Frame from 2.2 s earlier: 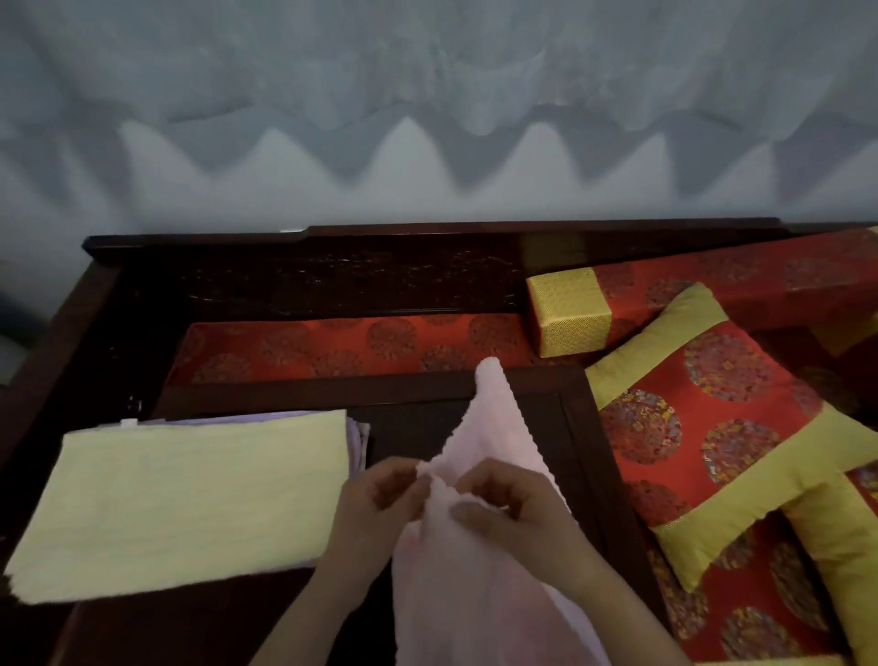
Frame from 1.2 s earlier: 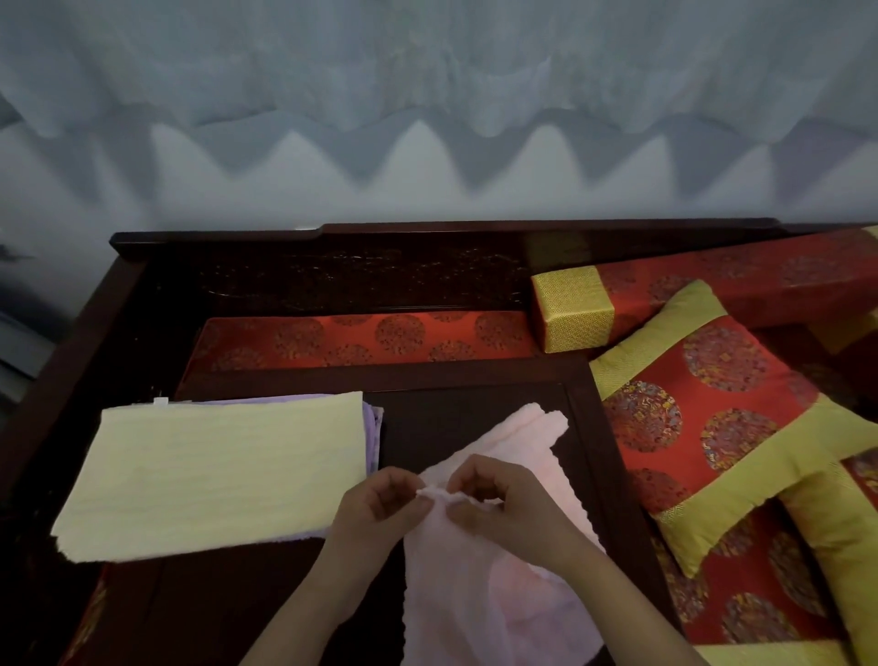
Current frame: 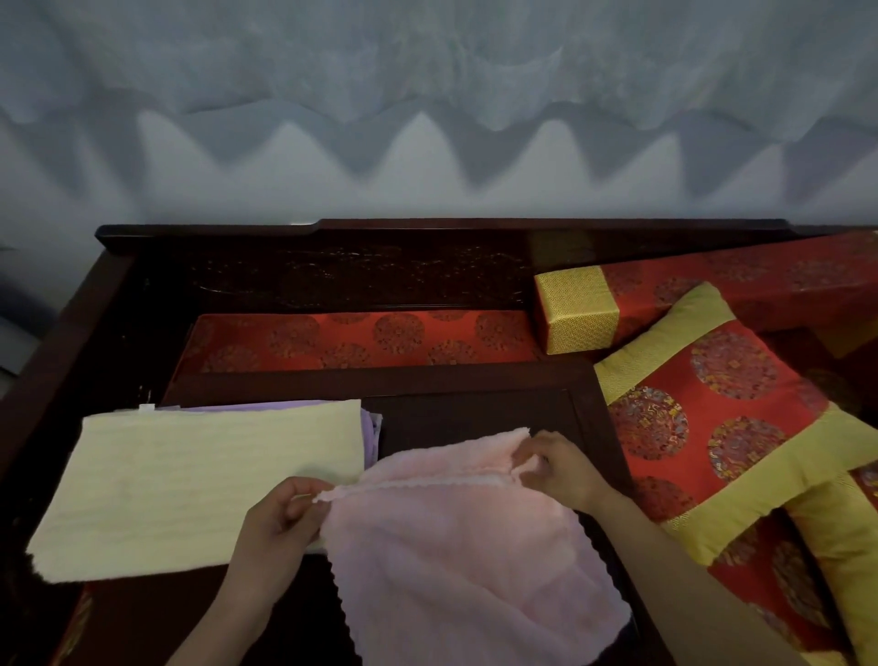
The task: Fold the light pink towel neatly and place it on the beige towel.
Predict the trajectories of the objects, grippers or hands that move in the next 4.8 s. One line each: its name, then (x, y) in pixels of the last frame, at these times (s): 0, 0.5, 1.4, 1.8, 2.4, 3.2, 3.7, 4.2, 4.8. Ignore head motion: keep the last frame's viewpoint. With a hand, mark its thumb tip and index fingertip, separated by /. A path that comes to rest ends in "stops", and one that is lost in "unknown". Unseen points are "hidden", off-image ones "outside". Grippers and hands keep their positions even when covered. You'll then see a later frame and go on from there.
light pink towel: (466, 556) (492, 534) (586, 537) (564, 543) (545, 527) (550, 528) (571, 501) (542, 479) (539, 480)
left hand: (327, 505)/(334, 500) (329, 431)/(336, 427) (409, 559)/(414, 567) (443, 539)/(438, 541) (482, 458)/(471, 470) (501, 592)/(501, 525) (474, 508)/(479, 470) (463, 459)/(412, 437) (461, 454)/(432, 415)
right hand: (523, 479)/(515, 466) (601, 420)/(597, 407) (723, 541)/(715, 541) (643, 534)/(647, 545) (621, 526)/(614, 521) (627, 515)/(616, 510) (654, 455)/(647, 462) (610, 453)/(637, 449) (618, 452)/(628, 448)

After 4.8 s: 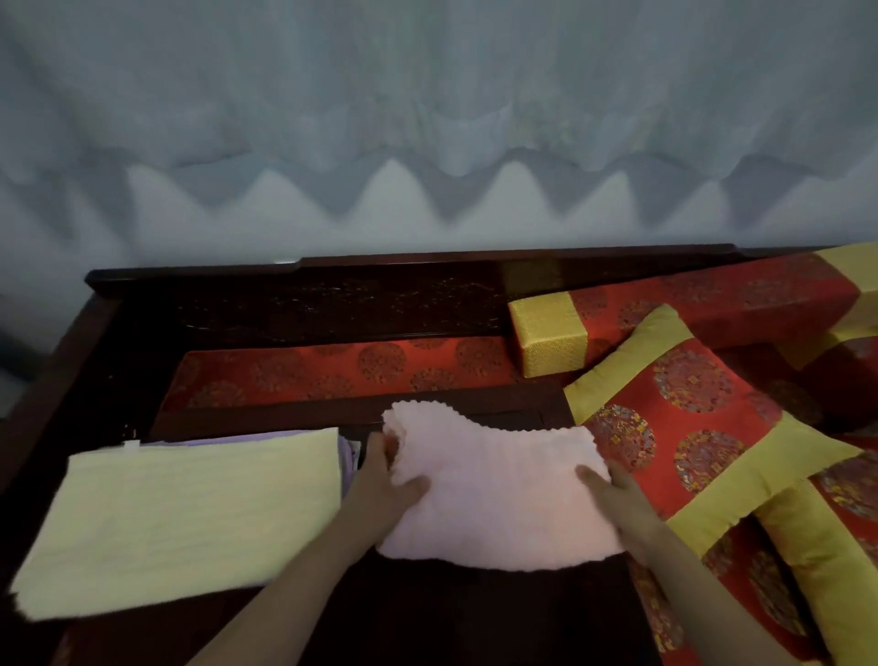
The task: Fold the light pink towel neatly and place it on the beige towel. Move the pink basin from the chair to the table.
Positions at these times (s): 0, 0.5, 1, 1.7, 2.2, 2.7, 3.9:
light pink towel: (497, 494) (210, 481) (200, 515) (238, 502) stops
left hand: (428, 474)/(400, 439) (64, 470)/(34, 456) (61, 528)/(20, 525) (690, 621)/(661, 490) unknown
right hand: (578, 466)/(590, 462) (328, 443)/(313, 414) (286, 504)/(300, 454) outside unknown

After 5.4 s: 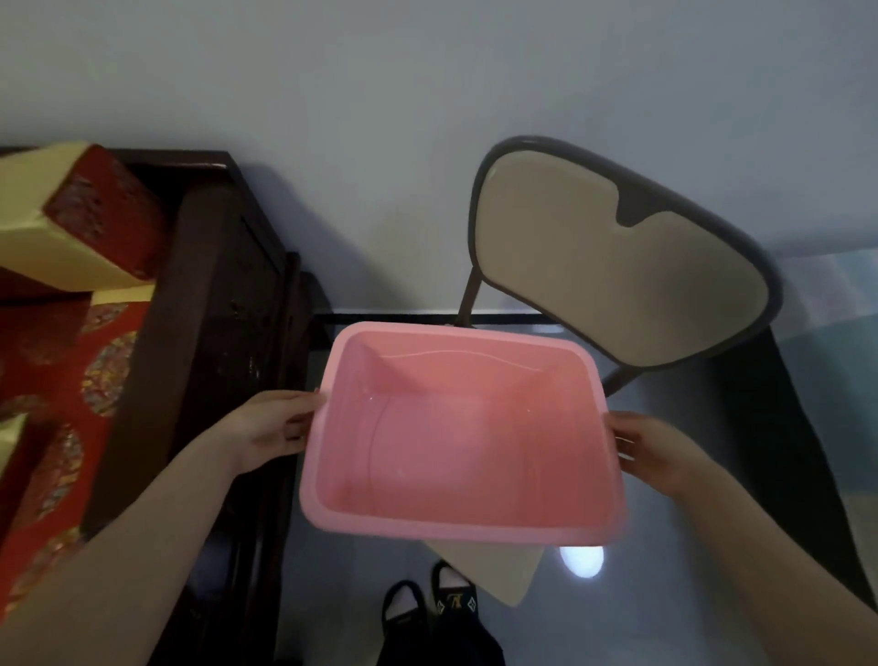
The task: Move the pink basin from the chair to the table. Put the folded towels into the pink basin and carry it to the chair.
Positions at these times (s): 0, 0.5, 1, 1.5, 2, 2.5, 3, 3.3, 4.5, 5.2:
pink plastic basin: (462, 433) (312, 418) outside hidden hidden hidden hidden hidden outside outside
left hand: (329, 400)/(335, 403) (18, 483)/(44, 476) unknown
right hand: (599, 422)/(590, 423) (503, 332)/(497, 332) outside unknown

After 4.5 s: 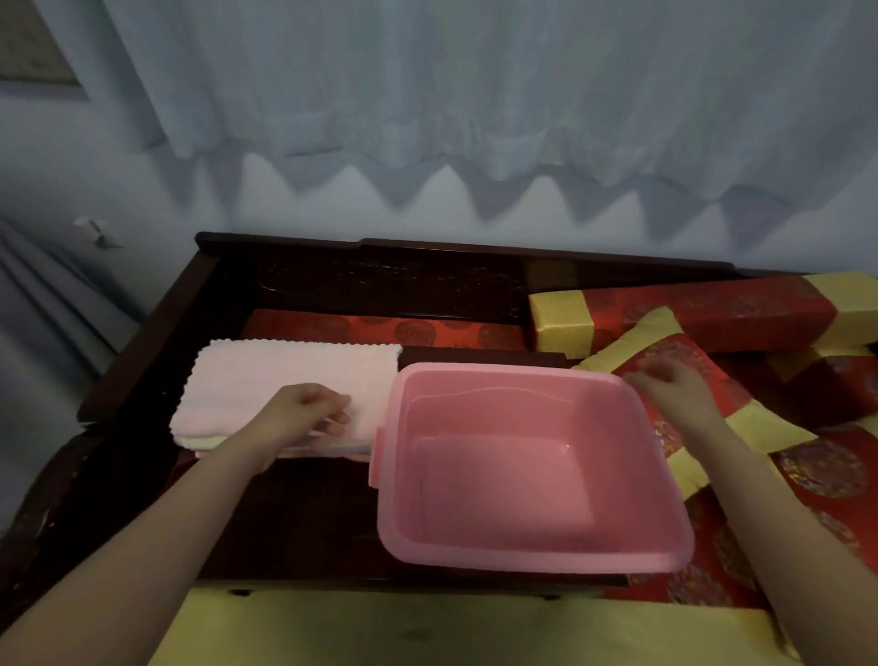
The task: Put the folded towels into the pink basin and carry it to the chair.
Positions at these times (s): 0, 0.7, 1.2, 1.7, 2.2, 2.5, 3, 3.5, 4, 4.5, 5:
light pink towel: (281, 382) (289, 395) (264, 393) (229, 389) (211, 298) (389, 336) (549, 444) (525, 477) stops
stack of folded towels with beige towel: (226, 444) (245, 446) (204, 437) (155, 430) (129, 356) (334, 433) (528, 517) (495, 533) (481, 498) stops
left hand: (351, 400)/(347, 412) (209, 370)/(209, 388) (193, 376)/(205, 393) (157, 368)/(175, 380) (115, 265)/(132, 295) (247, 334)/(290, 330) (470, 419)/(457, 429) (447, 456)/(439, 469) (435, 412)/(429, 390) (457, 472)/(445, 412) (395, 420)/(391, 433)
right hand: (626, 375)/(633, 367) (369, 384)/(401, 396) (326, 378)/(356, 396) (298, 381)/(310, 397) (324, 304)/(328, 315) (509, 335)/(497, 345) (605, 428)/(605, 435) (576, 464)/(573, 468) (602, 434)/(612, 401) (601, 462)/(603, 429) (650, 450)/(656, 455)

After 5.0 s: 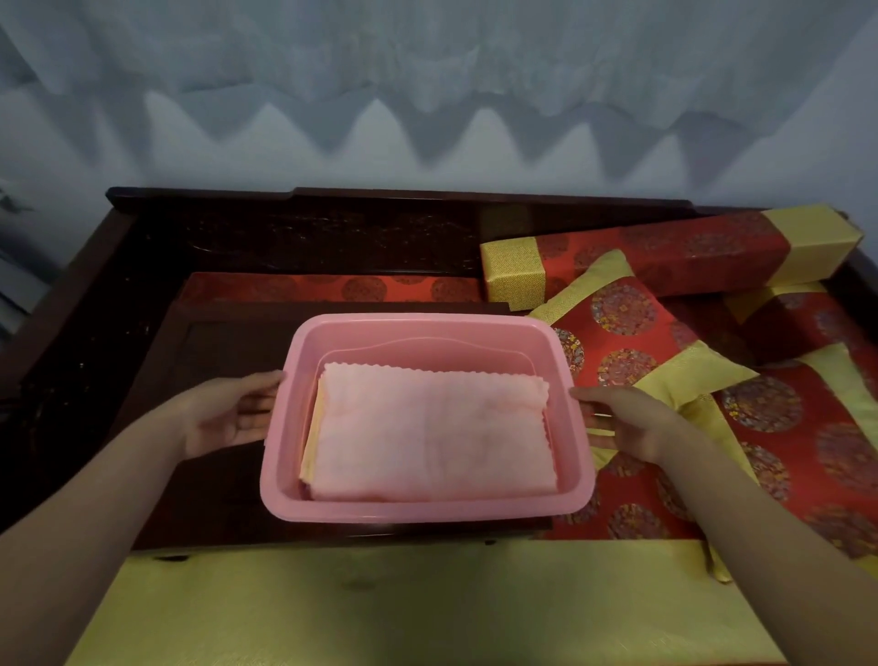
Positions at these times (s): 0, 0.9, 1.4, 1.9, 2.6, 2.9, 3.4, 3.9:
light pink towel: (432, 434) (824, 584) outside outside outside outside outside outside
stack of folded towels with beige towel: (311, 442) outside outside outside outside outside outside outside
pink plastic basin: (428, 416) (813, 556) outside outside outside outside outside outside
left hand: (287, 378)/(290, 393) (669, 435)/(662, 427) outside outside outside outside outside outside
right hand: (565, 397)/(571, 402) outside outside outside outside outside outside outside

